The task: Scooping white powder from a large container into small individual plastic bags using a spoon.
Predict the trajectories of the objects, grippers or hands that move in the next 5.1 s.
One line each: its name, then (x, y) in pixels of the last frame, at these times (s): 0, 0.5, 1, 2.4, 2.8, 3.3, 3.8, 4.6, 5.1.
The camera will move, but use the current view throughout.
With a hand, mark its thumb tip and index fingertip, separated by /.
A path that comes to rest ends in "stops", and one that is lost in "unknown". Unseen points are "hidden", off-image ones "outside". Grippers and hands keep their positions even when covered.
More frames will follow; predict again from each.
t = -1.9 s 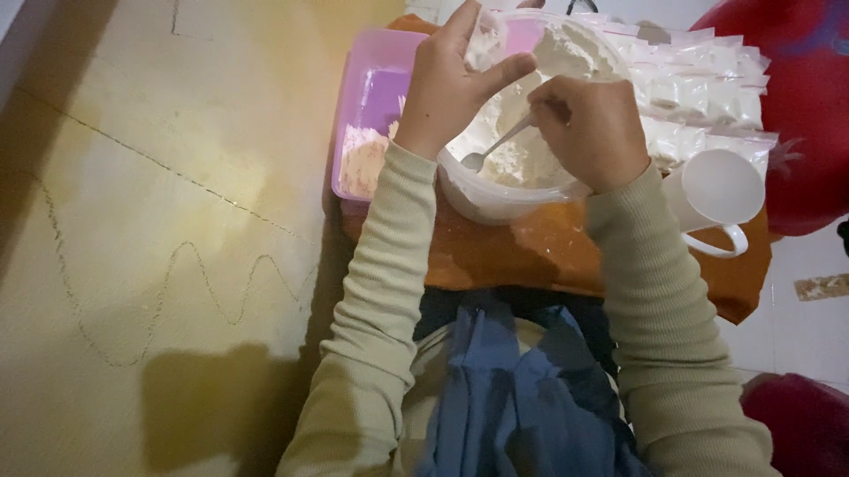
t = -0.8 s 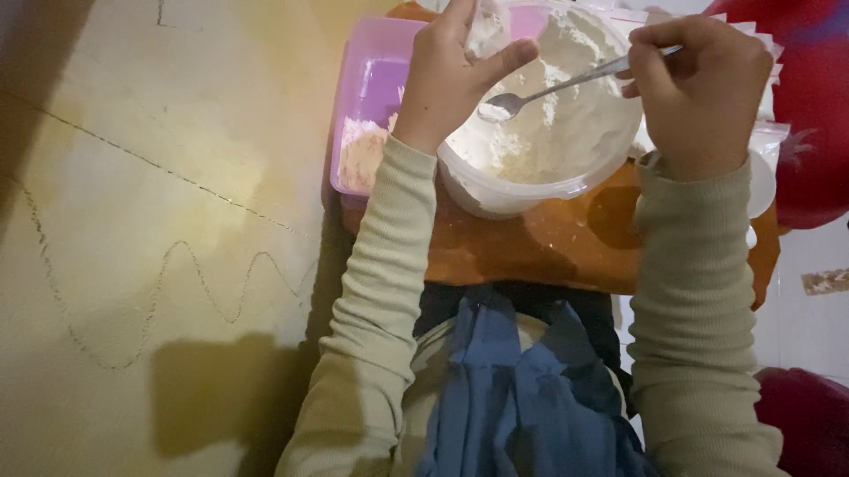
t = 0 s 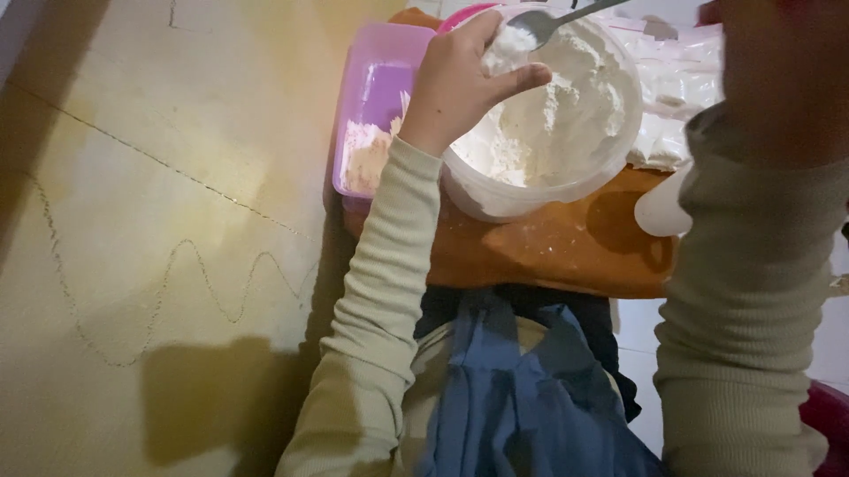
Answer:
long metal spoon: (580, 51) (575, 17) (558, 67) (631, 80) (635, 74) (656, 47) (618, 13) (652, 13) (523, 85)
small zip bag of white powder: (507, 48) (493, 41) (487, 36) (489, 39) (489, 39) (497, 42) (507, 44) (504, 44) (495, 33)
left hand: (556, 75)/(498, 59) (548, 61)/(517, 6) (542, 65)/(496, 31) (541, 58)/(500, 30) (540, 59)/(501, 28) (547, 66)/(506, 27) (555, 73)/(498, 49) (558, 68)/(499, 49) (533, 48)/(498, 2)

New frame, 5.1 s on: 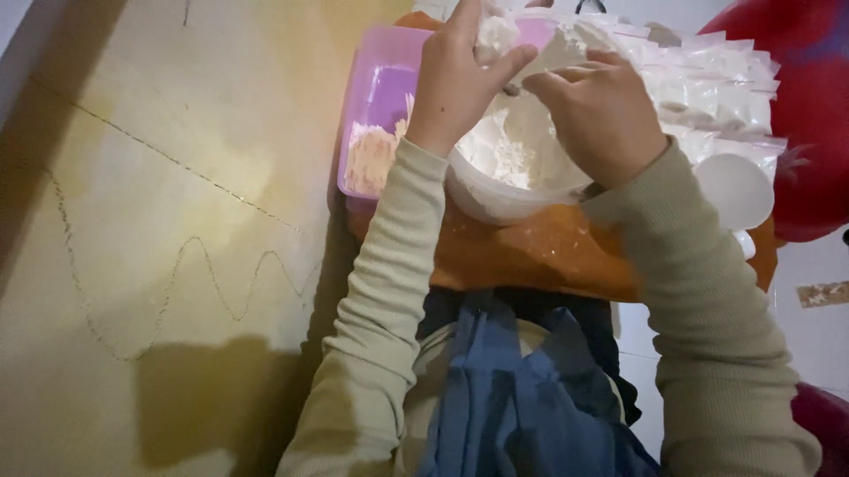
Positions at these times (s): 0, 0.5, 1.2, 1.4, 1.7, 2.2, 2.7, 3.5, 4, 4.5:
long metal spoon: (523, 87) (520, 99) (527, 101) stops
small zip bag of white powder: (495, 36) (495, 36) (512, 57) (518, 58) (523, 67) (517, 70) (517, 77) (512, 71) (511, 77) (509, 83)
left hand: (532, 51)/(498, 5) (526, 51)/(499, 12) (533, 79)/(508, 41) (532, 80)/(513, 41) (514, 47)/(511, 40) (508, 41)/(507, 46) (506, 38)/(504, 44) (502, 31)/(499, 41) (509, 42)/(506, 50) (508, 39)/(500, 51)
right hand: (549, 92)/(533, 79) (548, 87)/(536, 79) (537, 65)/(541, 57) (547, 51)/(551, 46) (558, 41)/(560, 40) (546, 51)/(548, 52) (544, 53)/(548, 54) (543, 52)/(550, 52) (536, 67)/(548, 41) (543, 62)/(558, 24)

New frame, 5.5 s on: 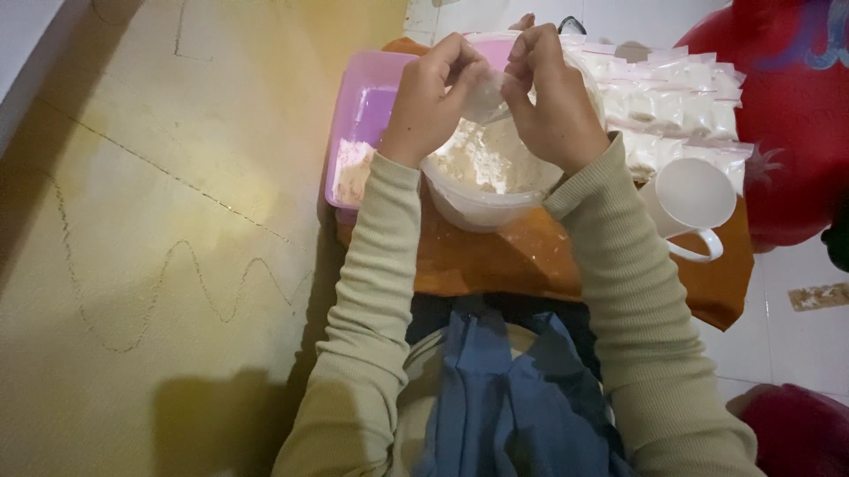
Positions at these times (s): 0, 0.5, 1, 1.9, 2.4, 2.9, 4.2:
left hand: (482, 70)/(478, 74) (483, 74)/(476, 79) (498, 78)/(491, 74) (490, 88)/(491, 64) (478, 83)/(475, 60) (478, 77)/(469, 57) (485, 82)/(475, 64)
right hand: (507, 87)/(520, 58) (502, 89)/(512, 57) (499, 82)/(510, 55) (498, 84)/(508, 57) (505, 79)/(507, 64) (524, 71)/(523, 52) (520, 72)/(521, 53)

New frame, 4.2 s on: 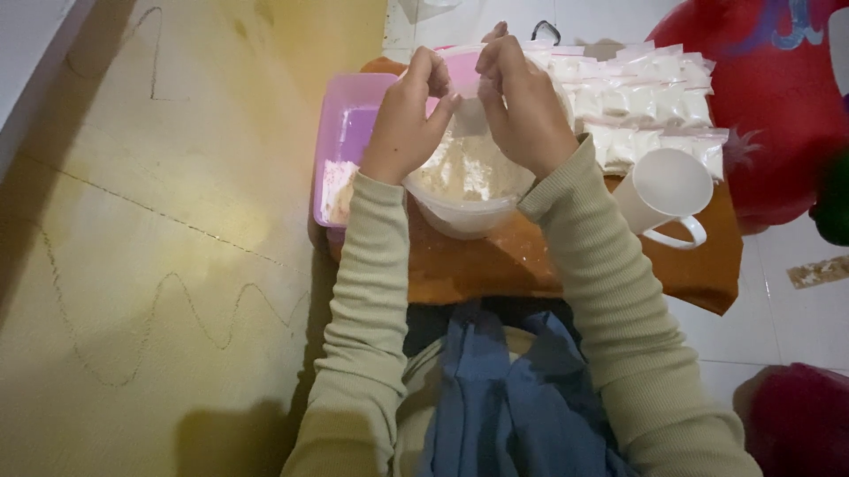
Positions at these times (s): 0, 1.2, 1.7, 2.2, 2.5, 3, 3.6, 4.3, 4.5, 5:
right hand: (487, 87)/(485, 69) (480, 102)/(481, 85) (479, 100)/(488, 71) (474, 102)/(482, 77) (475, 103)/(478, 75) (470, 104)/(476, 81) (476, 100)/(474, 78) (476, 104)/(475, 80) (475, 101)/(474, 82) (485, 96)/(483, 83)

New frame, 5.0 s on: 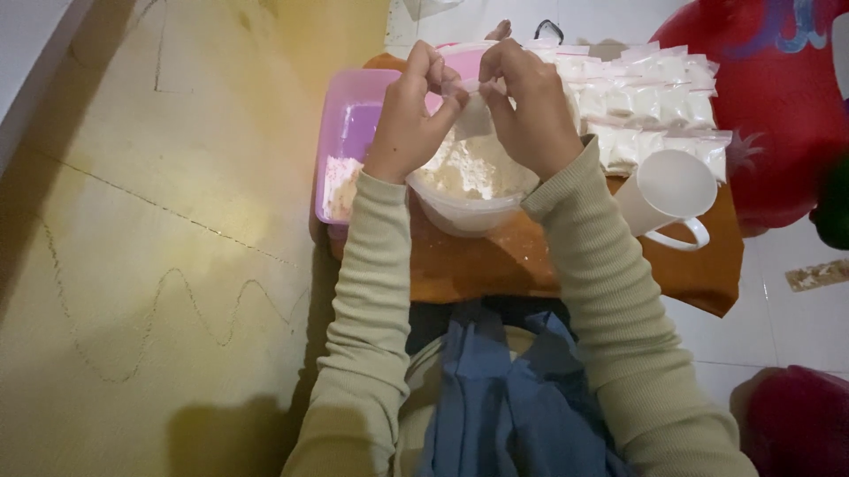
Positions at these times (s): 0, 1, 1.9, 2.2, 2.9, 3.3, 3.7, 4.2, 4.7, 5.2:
right hand: (489, 92)/(488, 79) (503, 83)/(504, 68) (486, 97)/(494, 71) (484, 100)/(492, 74) (482, 102)/(487, 83) (481, 101)/(483, 82) (485, 94)/(490, 78) (488, 90)/(494, 73) (495, 82)/(504, 64) (503, 82)/(511, 59)

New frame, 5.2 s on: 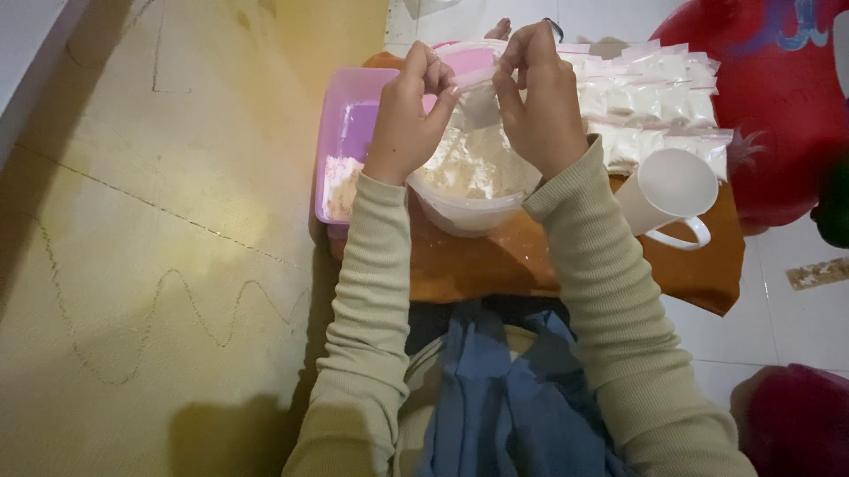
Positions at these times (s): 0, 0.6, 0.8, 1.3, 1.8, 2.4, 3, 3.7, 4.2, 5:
small zip bag of white powder: (478, 102) (474, 100) (473, 100) (467, 104) (466, 109) (475, 98) (652, 97) (735, 135) (720, 145) (717, 158)
left hand: (456, 91)/(434, 89) (453, 91)/(439, 86) (452, 93)/(443, 82) (452, 92)/(441, 83) (458, 95)/(445, 81) (461, 97)/(446, 77) (467, 94)/(453, 78) (465, 93)/(453, 76) (465, 93)/(455, 77) (468, 101)/(461, 71)
right hand: (504, 78)/(513, 55) (503, 79)/(511, 59) (501, 80)/(509, 61) (490, 91)/(495, 71) (488, 89)/(492, 72) (470, 127)/(477, 70) (660, 93)/(677, 70) (739, 133)/(762, 130) (731, 142)/(746, 132) (703, 245)/(710, 249)

